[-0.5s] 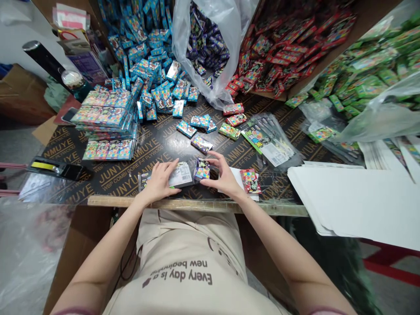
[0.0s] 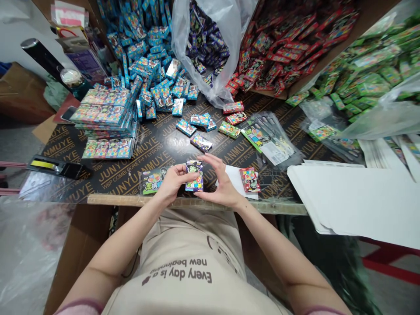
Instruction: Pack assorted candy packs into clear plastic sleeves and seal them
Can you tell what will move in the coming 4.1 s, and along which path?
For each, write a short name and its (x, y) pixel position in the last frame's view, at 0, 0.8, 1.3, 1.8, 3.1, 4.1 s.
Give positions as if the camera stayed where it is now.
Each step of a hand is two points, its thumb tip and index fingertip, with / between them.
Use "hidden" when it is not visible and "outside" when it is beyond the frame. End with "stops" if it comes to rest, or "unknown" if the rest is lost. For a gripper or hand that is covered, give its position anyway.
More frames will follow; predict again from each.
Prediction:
clear plastic sleeve with label: (186, 176) (184, 169) (191, 166) (191, 164) (187, 166) (185, 167)
purple candy pack: (194, 175) (196, 166) hidden hidden hidden hidden
red candy pack: (237, 118) (237, 118) (237, 116) (208, 121) (191, 186) hidden
green candy pack: (230, 129) (230, 129) (230, 129) (230, 129) (230, 129) (228, 141)
left hand: (201, 174)/(197, 172) (182, 184)/(176, 152) (190, 177)/(188, 156) (190, 177)/(189, 156) (195, 178)/(186, 153) (179, 181)/(173, 149)
right hand: (195, 192)/(199, 160) (200, 184)/(207, 152) (228, 118)/(244, 100) (210, 124)/(209, 120) (194, 194)/(186, 168) (209, 157)/(215, 138)

